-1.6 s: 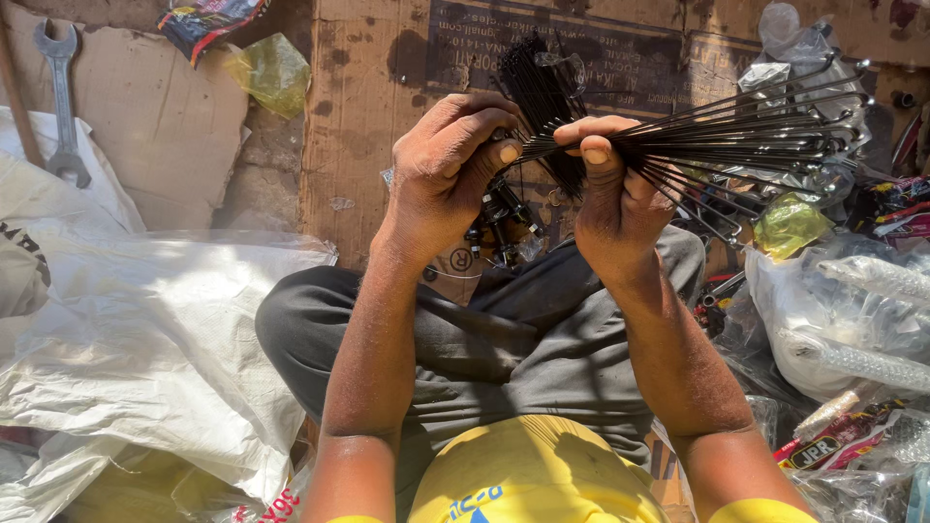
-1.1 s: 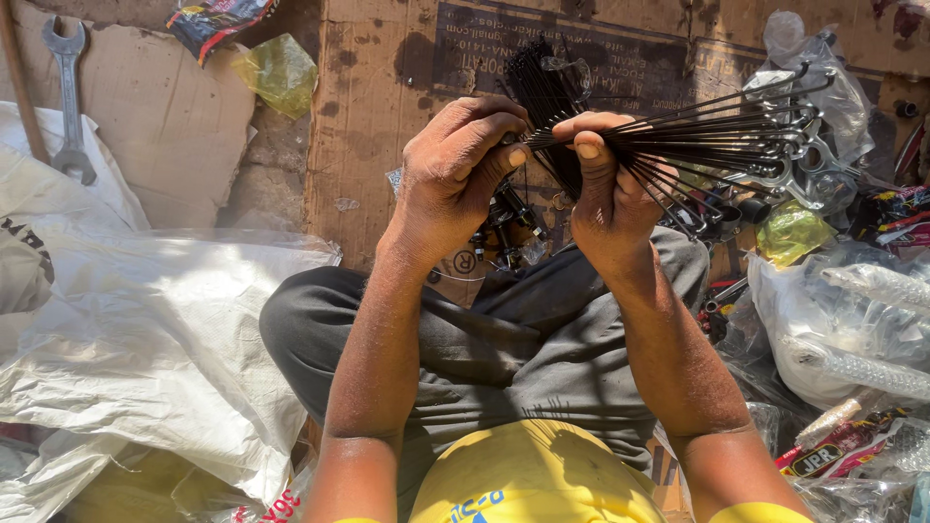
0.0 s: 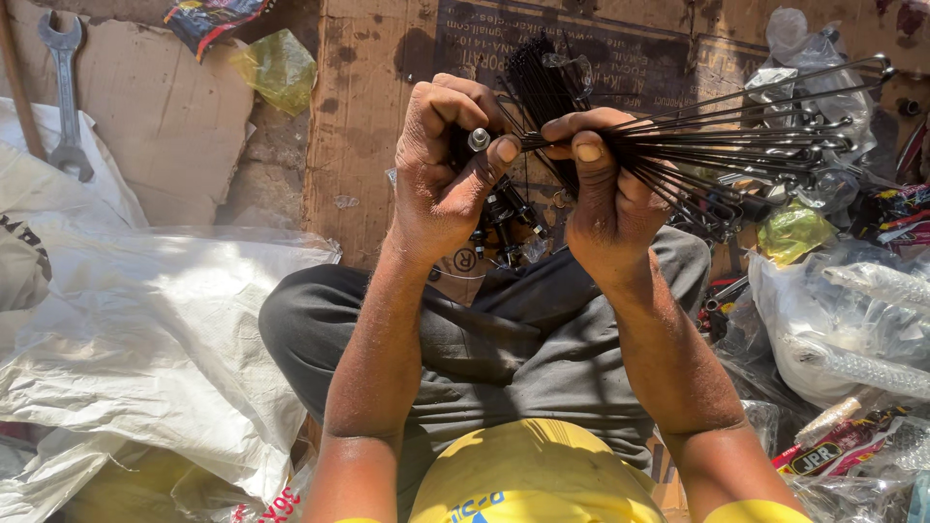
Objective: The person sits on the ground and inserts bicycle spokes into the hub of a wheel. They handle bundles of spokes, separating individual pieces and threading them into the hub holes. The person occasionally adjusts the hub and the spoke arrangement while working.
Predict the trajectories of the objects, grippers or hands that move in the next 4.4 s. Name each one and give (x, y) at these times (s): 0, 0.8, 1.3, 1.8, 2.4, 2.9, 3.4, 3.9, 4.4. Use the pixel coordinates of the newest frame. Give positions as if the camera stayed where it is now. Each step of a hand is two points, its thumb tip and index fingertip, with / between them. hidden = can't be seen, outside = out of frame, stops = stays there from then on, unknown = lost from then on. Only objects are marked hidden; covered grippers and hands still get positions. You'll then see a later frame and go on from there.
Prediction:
black bicycle wheel hub: (477, 145) (467, 136) (466, 137) (462, 137) (464, 126) (452, 129) (454, 129) stops
handful of black spokes: (690, 145) (561, 108) (658, 131) (631, 132) (658, 133) (639, 128) (632, 115) (653, 96) (626, 98)
left hand: (516, 144)/(479, 134) (511, 135)/(495, 116) (500, 122)/(498, 99) (499, 124)/(498, 100) (488, 111)/(487, 86) (488, 112)/(486, 88) (484, 110)/(486, 88) (467, 105)/(472, 87) (477, 116)/(483, 98)
right hand: (584, 136)/(564, 129) (554, 152)/(548, 148) (559, 126)/(537, 115) (547, 136)/(528, 126) (567, 128)/(555, 120) (551, 122)/(530, 112) (543, 114)/(530, 107) (577, 102)/(567, 94) (548, 105)/(537, 96)

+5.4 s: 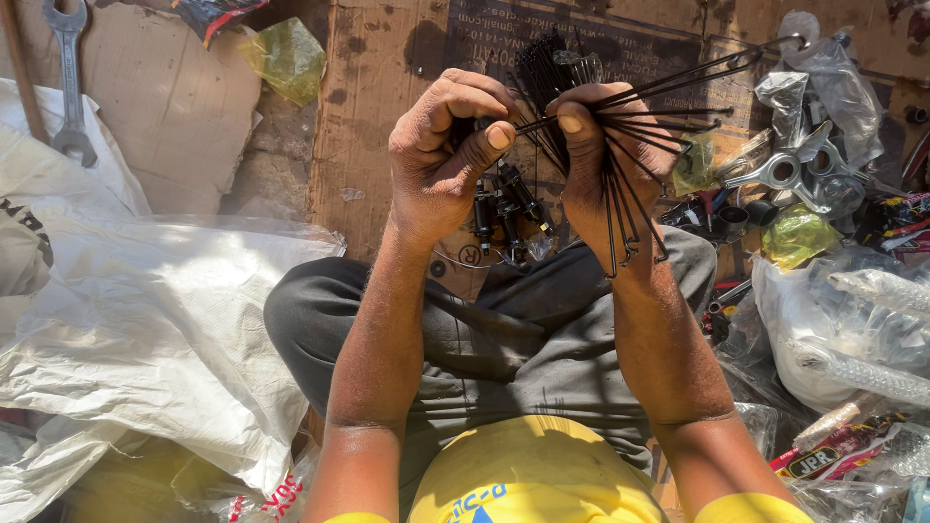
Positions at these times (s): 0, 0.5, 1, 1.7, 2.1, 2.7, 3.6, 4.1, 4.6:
handful of black spokes: (632, 128) (656, 130) (630, 125) (662, 120) (641, 117) (639, 118) (622, 103) (681, 75) (668, 76)
left hand: (512, 133)/(504, 115) (513, 115)/(509, 94) (511, 117)/(507, 96) (506, 112)/(503, 91) (507, 113)/(506, 92) (487, 117)/(475, 99) (476, 140)/(482, 97) (484, 143)/(494, 105) (509, 135)/(497, 111)
right hand: (567, 107)/(557, 106) (597, 105)/(583, 110) (574, 107)/(562, 109) (612, 101)/(595, 94) (567, 102)/(560, 106) (579, 94)/(554, 96) (577, 117)/(564, 115) (649, 86)/(622, 70) (625, 88)/(608, 77)

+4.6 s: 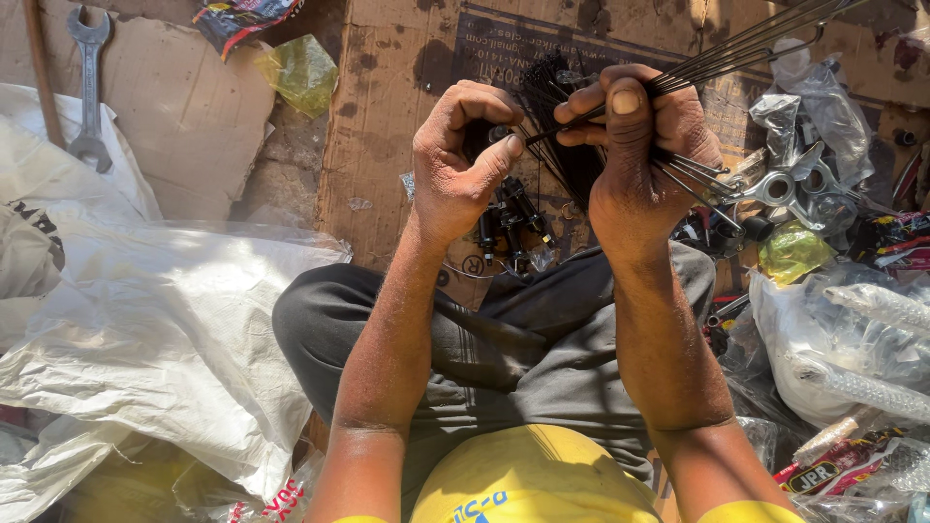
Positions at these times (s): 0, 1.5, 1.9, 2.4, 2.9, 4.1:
handful of black spokes: (668, 84) (626, 197) (676, 137) (721, 148) (713, 140) (607, 62)
right hand: (629, 95)/(613, 85) (604, 209)/(610, 226) (636, 156)/(626, 145) (672, 144)/(643, 132) (657, 132)/(628, 122) (564, 94)/(576, 98)

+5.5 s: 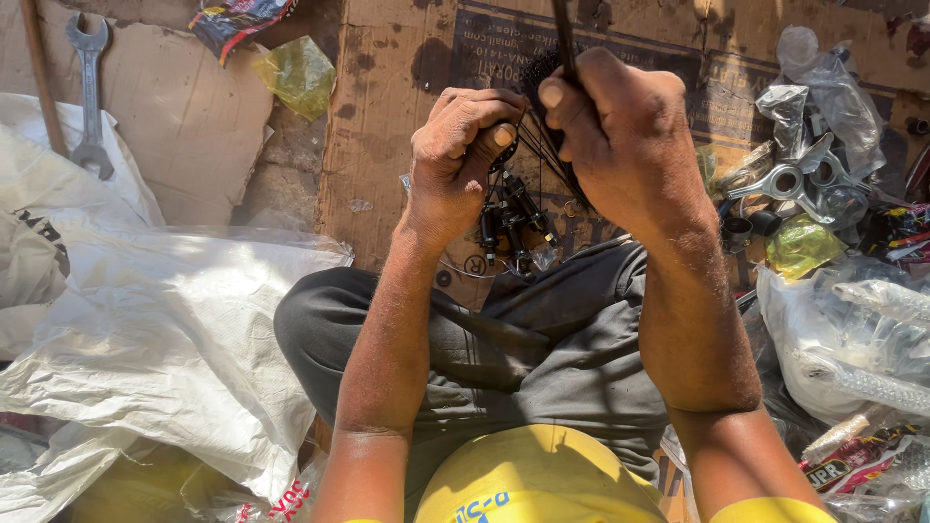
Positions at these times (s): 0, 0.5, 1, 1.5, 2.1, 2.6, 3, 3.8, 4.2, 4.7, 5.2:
black bicycle wheel hub: (496, 145) (494, 144) (493, 145) (491, 141) (488, 134) (490, 137) (492, 136) (480, 134) (481, 137) (481, 142) (455, 118)
handful of black spokes: (567, 51) (684, 54) (517, 60) (642, 69) (529, 62) (565, 52) (543, 61) (602, 59) (599, 56) (503, 112) hidden
left hand: (514, 122)/(518, 113) (509, 118)/(512, 102) (506, 117)/(505, 103) (497, 109)/(503, 96) (494, 107)/(499, 93) (495, 108)/(503, 97) (493, 113)/(502, 97) (473, 105)/(485, 93) (480, 104)/(490, 91) (474, 106)/(488, 95) (436, 86)/(448, 73)
right hand: (547, 81)/(561, 93) (647, 63)/(617, 68) (531, 95)/(556, 105) (565, 93)/(550, 100) (506, 98)/(542, 112) (528, 76)/(532, 83) (507, 95)/(520, 102) (561, 84)/(543, 85) (545, 84)/(540, 86) (506, 99)/(523, 88) (501, 173)/(500, 161)

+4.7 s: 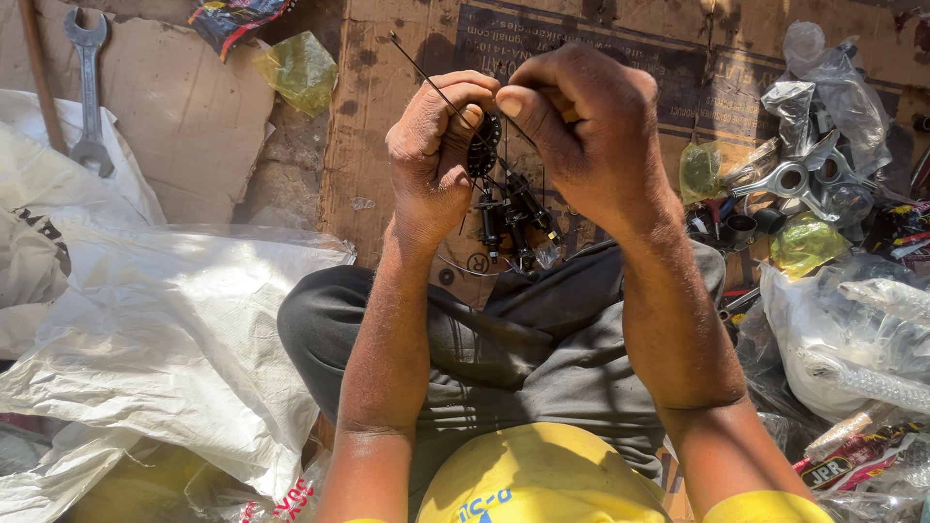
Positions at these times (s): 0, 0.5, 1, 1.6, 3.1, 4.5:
black bicycle wheel hub: (480, 144) (453, 120) (444, 125) (482, 139) (469, 132) (460, 165)
handful of black spokes: (501, 113) hidden hidden hidden hidden (493, 210)
single black spoke: hidden hidden (517, 310) (571, 90) hidden hidden
left hand: (473, 108)/(486, 96) (434, 88)/(446, 74) (437, 88)/(448, 82) (495, 110)/(500, 99) (469, 113)/(471, 102) (458, 120)/(458, 98)
right hand: (504, 100)/(521, 89) (500, 173)/(499, 162) (500, 290)/(483, 286) (653, 31)/(628, 15) (454, 192)/(458, 116) (455, 214)/(457, 182)

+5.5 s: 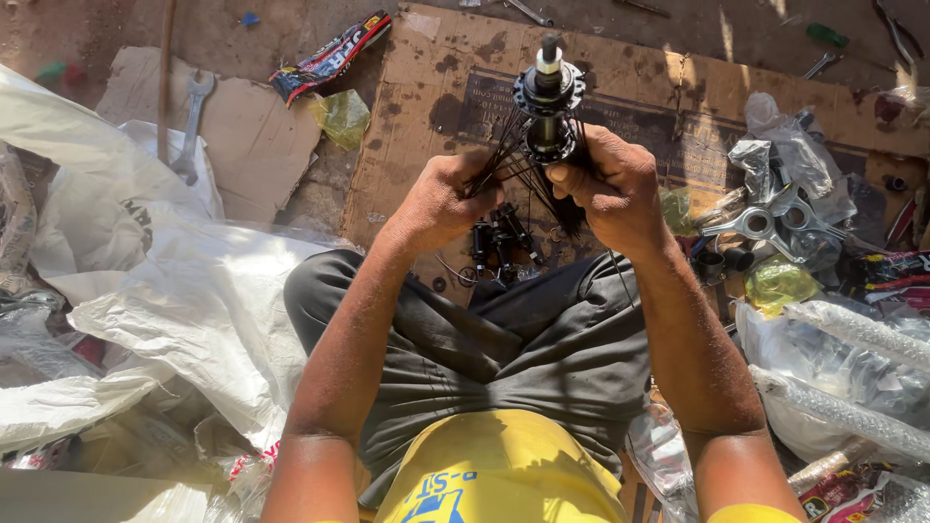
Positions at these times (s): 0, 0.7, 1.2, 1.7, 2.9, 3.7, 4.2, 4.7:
black bicycle wheel hub: (548, 110) (505, 126) (505, 114) (508, 134) (508, 190) (497, 156) (490, 136) (490, 151)
handful of black spokes: (523, 171) (525, 173) (521, 171) (515, 178) (529, 112) (472, 85) (441, 70) (474, 71)
single black spoke: hidden hidden hidden hidden (654, 83) (624, 71) (575, 128) (542, 37)
left hand: (498, 194)/(496, 176) (545, 198)/(497, 124) (516, 160)/(496, 125) (523, 221)/(512, 162) (504, 45)/(503, 18) (482, 145)/(491, 120) (485, 96)/(481, 98) (504, 105)/(503, 93)
right hand: (548, 173)/(547, 137) (542, 168)/(547, 122) (530, 162)/(540, 114) (548, 162)/(550, 112) (485, 135)/(489, 103) (453, 104)/(454, 81) (533, 128)/(548, 110) (503, 66)/(516, 29)

